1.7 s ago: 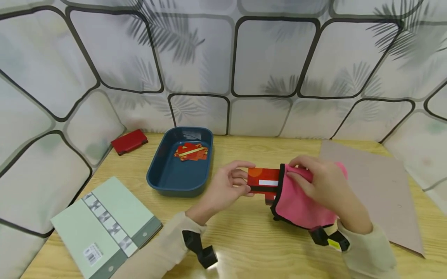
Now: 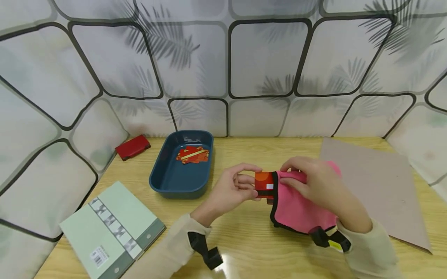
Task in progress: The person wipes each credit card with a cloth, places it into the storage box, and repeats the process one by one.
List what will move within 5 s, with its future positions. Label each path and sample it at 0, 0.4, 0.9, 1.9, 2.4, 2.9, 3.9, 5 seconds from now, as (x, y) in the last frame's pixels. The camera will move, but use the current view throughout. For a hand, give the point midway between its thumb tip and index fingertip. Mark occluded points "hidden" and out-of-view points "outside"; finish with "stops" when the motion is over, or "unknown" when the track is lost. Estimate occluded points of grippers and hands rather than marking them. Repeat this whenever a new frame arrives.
pink cloth with black trim: (302, 203) (320, 197) (302, 208) (317, 198) (321, 201) (317, 203) (296, 206) (314, 198)
red credit card: (265, 184) (266, 184) (266, 183) (272, 184) (268, 180) (262, 172) (262, 184) (256, 173)
left hand: (260, 182) (250, 182) (266, 184) (260, 185) (253, 180) (247, 168) (265, 182) (240, 171)
right hand: (280, 178) (295, 172) (277, 185) (295, 174) (301, 174) (294, 177) (272, 180) (293, 169)

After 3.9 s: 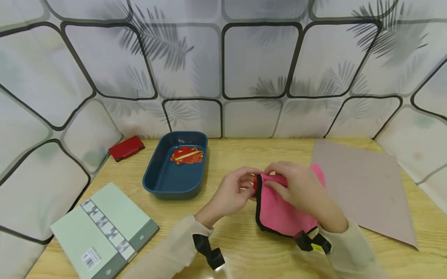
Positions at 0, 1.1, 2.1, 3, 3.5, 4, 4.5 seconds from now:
pink cloth with black trim: (288, 205) (305, 196) (300, 202) (292, 206) (283, 206) (302, 199) (309, 198)
red credit card: (255, 183) (250, 173) (244, 177) (256, 175) (256, 177) (259, 184) (259, 179)
left hand: (258, 181) (234, 171) (233, 173) (250, 171) (258, 181) (251, 180) (248, 176)
right hand: (265, 179) (285, 168) (278, 174) (268, 180) (262, 185) (282, 175) (288, 173)

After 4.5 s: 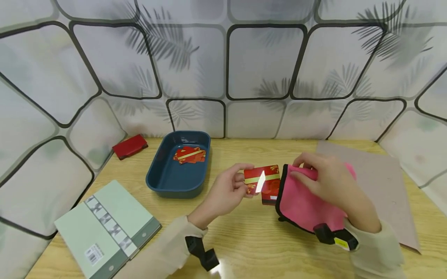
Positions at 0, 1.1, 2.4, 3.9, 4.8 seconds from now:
pink cloth with black trim: (312, 199) (292, 207) (295, 212) (300, 202) (299, 203)
red credit card: (262, 180) (257, 187) (258, 186) (199, 145) (192, 153)
left hand: (251, 176) (263, 185) (259, 184) (190, 145) (175, 147)
right hand: (291, 174) (270, 184) (272, 188) (279, 181) (276, 182)

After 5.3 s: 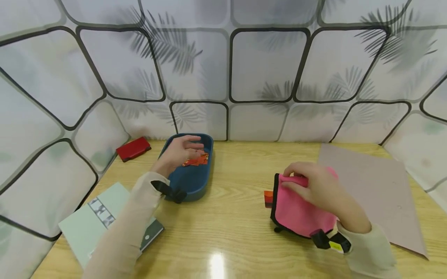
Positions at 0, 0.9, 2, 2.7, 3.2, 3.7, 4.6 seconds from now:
pink cloth with black trim: (303, 205) (333, 197) (325, 198) (322, 201) (304, 204) (294, 204) (324, 197)
red credit card: (269, 199) (280, 199) (277, 201) (275, 191) (272, 176) (271, 173) (269, 184)
left hand: (201, 146) (274, 195) (272, 203) (267, 184) (270, 175) (270, 179) (254, 179)
right hand: (283, 184) (316, 170) (305, 172) (303, 175) (283, 181) (276, 182) (305, 171)

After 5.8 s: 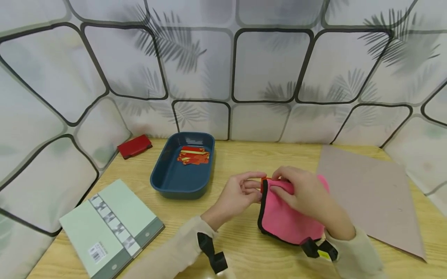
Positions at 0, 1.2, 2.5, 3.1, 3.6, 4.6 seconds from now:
pink cloth with black trim: (291, 211) (325, 206) (304, 207) (319, 201) (317, 205) (292, 213)
left hand: (263, 183) (251, 180) (256, 189) (250, 186) (248, 183) (256, 188)
right hand: (271, 185) (306, 177) (286, 182) (299, 176) (299, 177) (271, 191)

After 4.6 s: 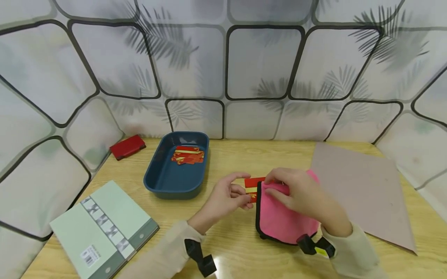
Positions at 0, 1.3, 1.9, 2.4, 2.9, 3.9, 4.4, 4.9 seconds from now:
pink cloth with black trim: (287, 210) (303, 203) (309, 204) (286, 210) (287, 209) (316, 198) (298, 208) (292, 208)
red credit card: (253, 188) (261, 192) (261, 183) (257, 182) (254, 188) (264, 184) (264, 181) (263, 180)
left hand: (251, 186) (252, 191) (248, 181) (256, 186) (254, 188) (249, 182) (260, 181) (264, 185)
right hand: (266, 189) (281, 180) (284, 179) (263, 190) (265, 191) (292, 176) (275, 186) (270, 187)

